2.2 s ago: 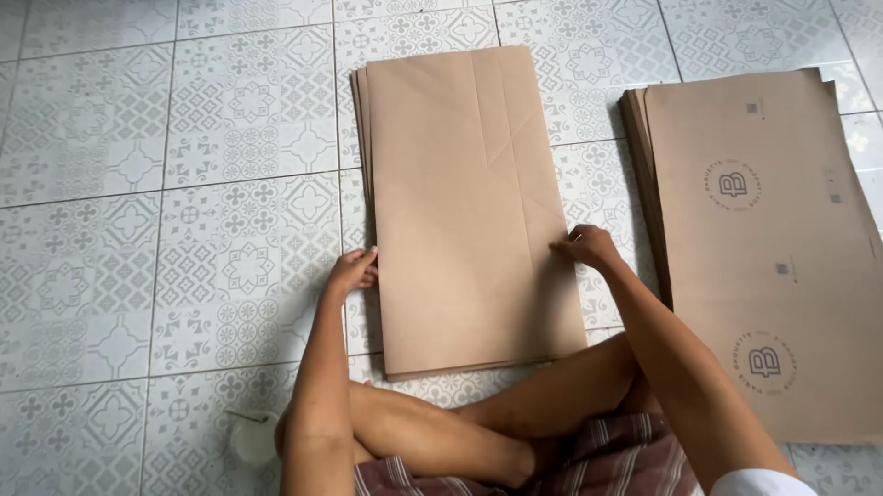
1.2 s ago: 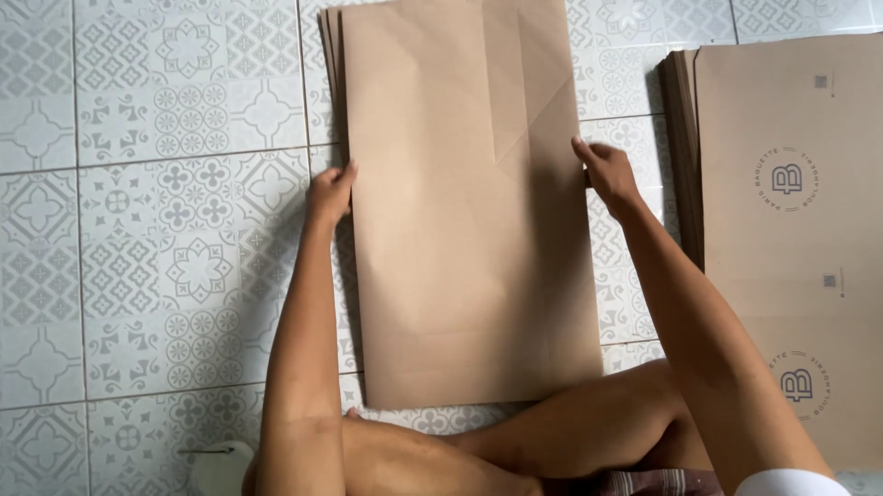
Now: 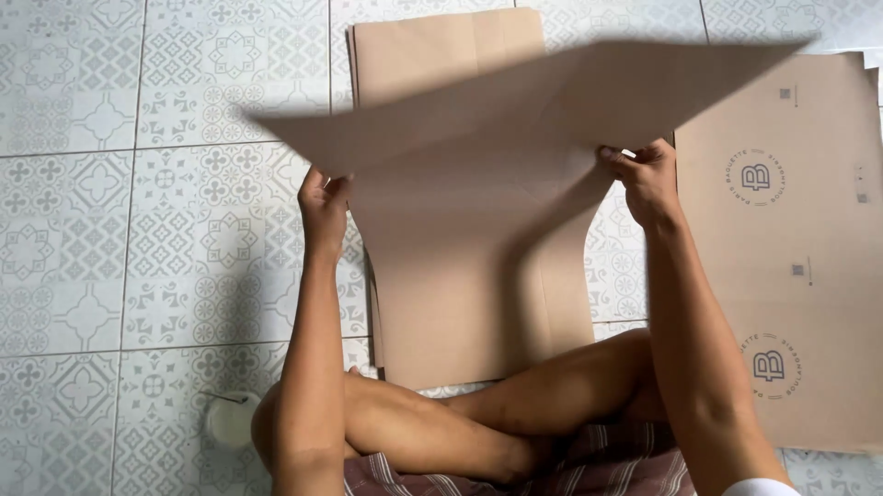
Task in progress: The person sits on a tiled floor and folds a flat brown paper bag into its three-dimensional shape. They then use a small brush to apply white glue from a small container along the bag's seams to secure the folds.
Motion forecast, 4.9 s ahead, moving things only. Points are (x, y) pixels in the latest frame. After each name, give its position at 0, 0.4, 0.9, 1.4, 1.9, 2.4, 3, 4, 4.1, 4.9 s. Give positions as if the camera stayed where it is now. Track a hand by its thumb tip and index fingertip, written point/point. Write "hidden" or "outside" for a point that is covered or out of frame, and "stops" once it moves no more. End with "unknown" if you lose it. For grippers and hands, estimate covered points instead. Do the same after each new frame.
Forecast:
brown paper bag sheet with logo: (476, 186) (475, 231) (471, 229) (471, 222) (475, 220) (481, 226) (475, 233) (480, 232) (480, 234) (474, 236)
left hand: (352, 173)/(346, 163) (334, 188)/(348, 175) (351, 192)/(349, 176) (348, 185)/(351, 180) (360, 184)/(366, 182) (404, 213)/(393, 187) (400, 194)/(394, 191) (417, 191)/(415, 189) (416, 191)/(414, 187) (399, 198)/(397, 194)
right hand: (601, 153)/(610, 138) (597, 166)/(590, 154) (583, 175)/(588, 147) (562, 188)/(573, 149) (574, 162)/(585, 147) (572, 163)/(582, 148) (478, 213)/(483, 157) (454, 204)/(452, 183) (448, 201)/(447, 186) (490, 180)/(480, 180)

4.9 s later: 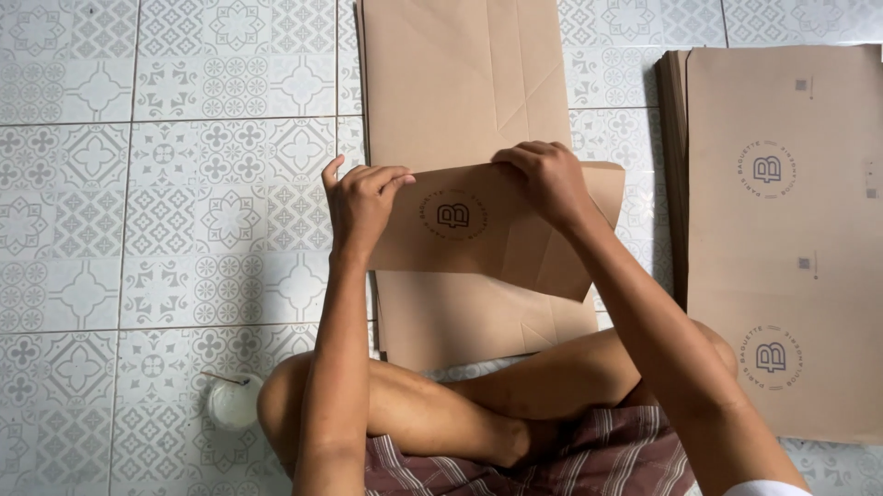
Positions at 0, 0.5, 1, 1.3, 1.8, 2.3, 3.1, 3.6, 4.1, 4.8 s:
brown paper bag sheet with logo: (486, 220) (486, 235) (492, 245) (495, 266) (480, 264) (486, 263) (498, 273) (499, 271) (495, 256) (490, 261)
left hand: (409, 178)/(408, 174) (465, 184)/(465, 179) (446, 192)/(448, 186) (443, 212)/(440, 206) (374, 210)/(369, 205) (328, 197)/(336, 191) (437, 219)/(443, 198) (437, 237)/(436, 246) (391, 210)/(390, 205) (340, 181)/(324, 183)
right hand: (506, 163)/(495, 163) (501, 179)/(498, 176) (561, 183)/(555, 179) (508, 226)/(504, 212) (570, 203)/(561, 197) (609, 194)/(598, 185) (587, 211)/(599, 201) (612, 234)/(617, 224) (602, 200)/(594, 195) (657, 179)/(650, 176)

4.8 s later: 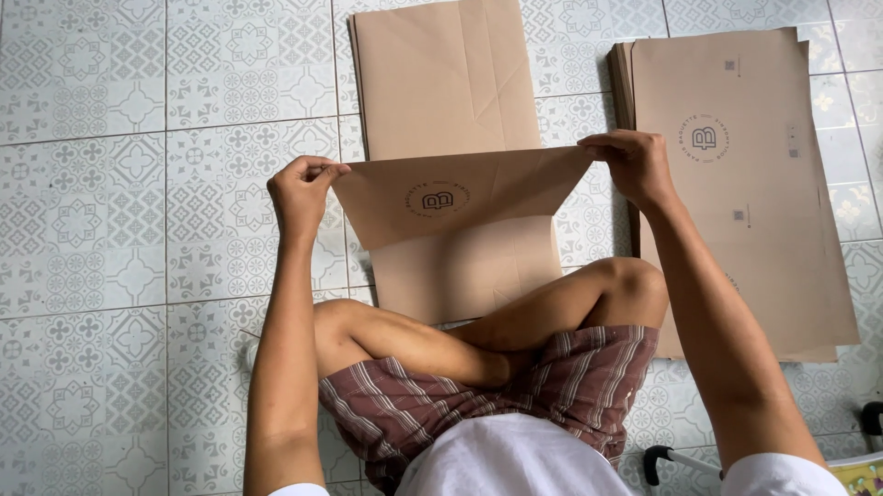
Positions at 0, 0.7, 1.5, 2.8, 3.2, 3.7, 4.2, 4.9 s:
brown paper bag sheet with logo: (465, 218) (460, 198) (461, 210) (464, 198) (456, 189) (455, 188) (457, 185) (464, 183)
left hand: (346, 162)/(334, 165) (345, 130)/(345, 127) (383, 219)/(372, 207) (377, 249)/(370, 221) (379, 243)/(387, 229) (362, 223)/(342, 215) (382, 230)/(378, 215) (412, 240)/(410, 232)
right hand: (588, 146)/(581, 144) (573, 102)/(576, 99) (540, 188)/(547, 174) (561, 221)/(556, 209) (546, 221)/(537, 204) (555, 193)/(558, 192) (500, 211)/(516, 184) (445, 226)/(438, 221)

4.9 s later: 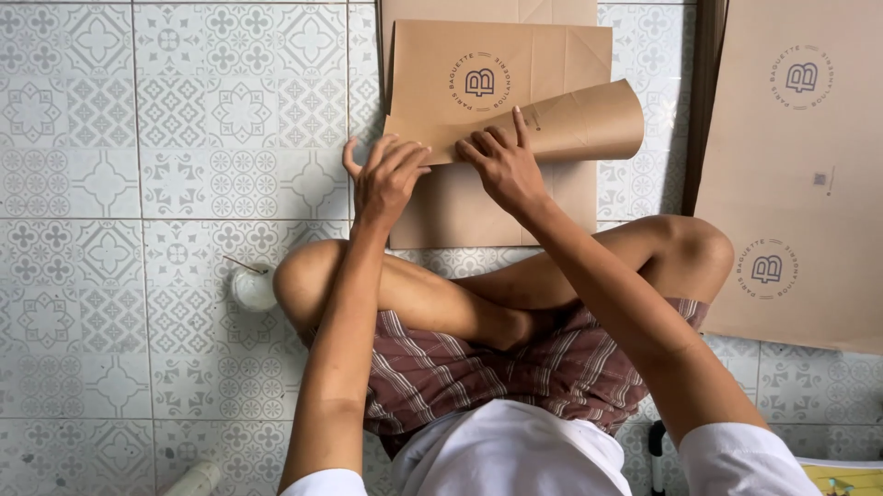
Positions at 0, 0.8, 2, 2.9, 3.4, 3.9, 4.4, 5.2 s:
brown paper bag sheet with logo: (499, 96) (497, 103) (491, 99) (473, 96) (464, 93) (467, 86) (482, 84) (485, 72)
left hand: (427, 165)/(426, 153) (405, 159)/(407, 154) (395, 178)/(396, 184) (416, 169)/(411, 172) (419, 171)/(412, 169) (407, 167)/(397, 171) (408, 176)/(367, 155) (455, 159)/(444, 128)
right hand: (469, 151)/(461, 144) (514, 163)/(504, 162) (449, 166)/(451, 185) (516, 169)/(517, 175) (558, 145)/(561, 152) (584, 141)/(591, 147) (603, 151)/(618, 139) (462, 191)/(467, 144)

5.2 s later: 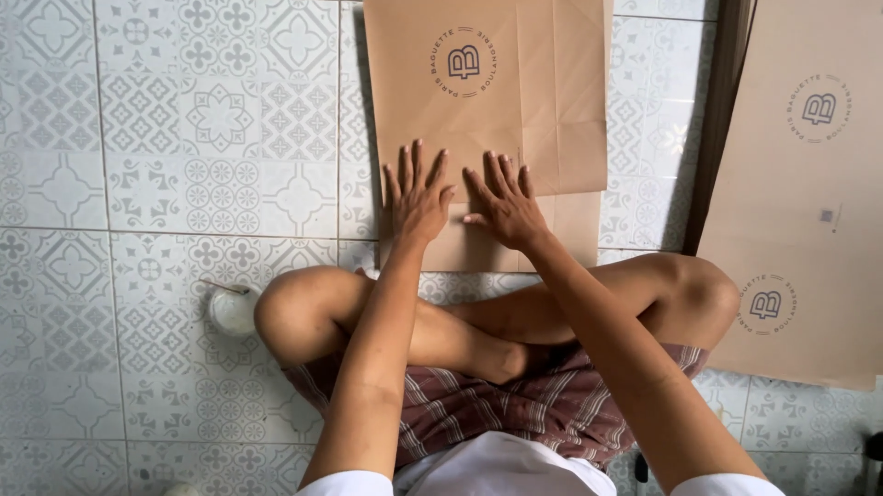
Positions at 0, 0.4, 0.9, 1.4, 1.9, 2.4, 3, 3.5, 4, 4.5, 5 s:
brown paper bag sheet with logo: (490, 94) (487, 95) (490, 101) (490, 100) (492, 98) (490, 94) (490, 113) (488, 135) stops
small white glue container: (233, 310) (233, 310) (233, 310) (233, 310) (233, 310) (233, 310) (233, 310) (233, 310) (233, 310) (216, 309) (213, 352)
small thin glue brush: (223, 287) (223, 287) (223, 287) (223, 287) (223, 287) (223, 287) (223, 287) (223, 287) (223, 287) (209, 287) (237, 340)
left hand: (454, 184)/(443, 150) (454, 186)/(442, 152) (415, 170)/(379, 148) (400, 173)/(377, 156) (397, 164)/(375, 151) (400, 169)/(385, 163) (381, 202)/(379, 182) (398, 232)/(397, 208) (268, 329)/(196, 338) (247, 312)/(173, 312) (274, 360)/(146, 374)
right hand: (460, 220)/(466, 169) (507, 207)/(517, 154) (562, 174)/(581, 143) (585, 168)/(600, 151) (582, 168)/(604, 149) (596, 158)/(609, 161) (595, 204)/(601, 182) (531, 216)/(528, 190) (219, 278)/(209, 261) (201, 285)/(198, 278) (258, 361)/(259, 363)

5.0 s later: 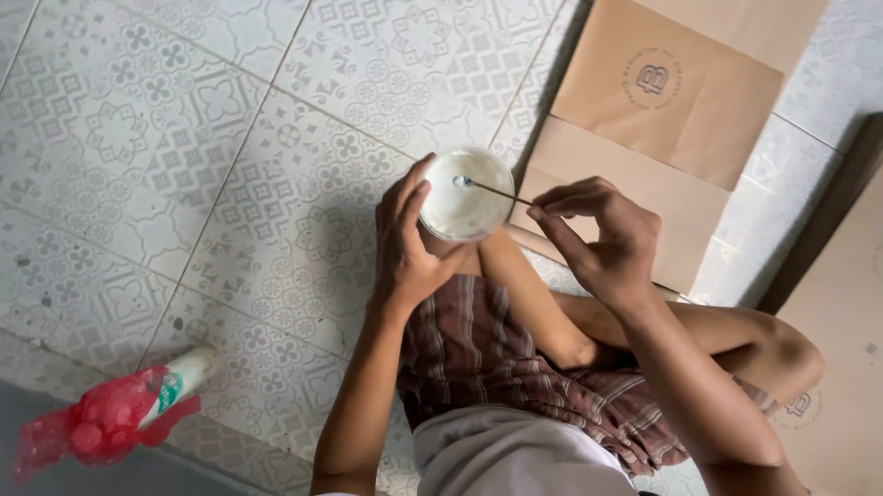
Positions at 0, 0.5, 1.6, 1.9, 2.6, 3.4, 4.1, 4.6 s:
brown paper bag sheet with logo: (642, 152) (642, 152) (642, 152) (642, 152) (642, 152) (642, 152) (640, 155) (631, 178)
small white glue container: (465, 196) (623, 251) (664, 259) (655, 245) (622, 205) (392, 149) stops
small thin glue brush: (499, 193) (637, 235) (679, 238) (667, 253) (643, 219) (658, 196) (649, 230) (647, 228)
left hand: (491, 231)/(430, 181) (613, 283)/(617, 245) (648, 302)/(643, 233) (642, 289)/(629, 219) (607, 251)/(598, 181) (420, 181)/(359, 134) (558, 244)/(597, 199) (568, 274)/(593, 236)
right hand: (529, 214)/(546, 212) (677, 256)/(701, 264) (719, 264)/(739, 287) (697, 283)/(717, 306) (693, 239)/(709, 255) (669, 215)/(663, 218) (666, 253)/(649, 245) (655, 250)/(639, 247)

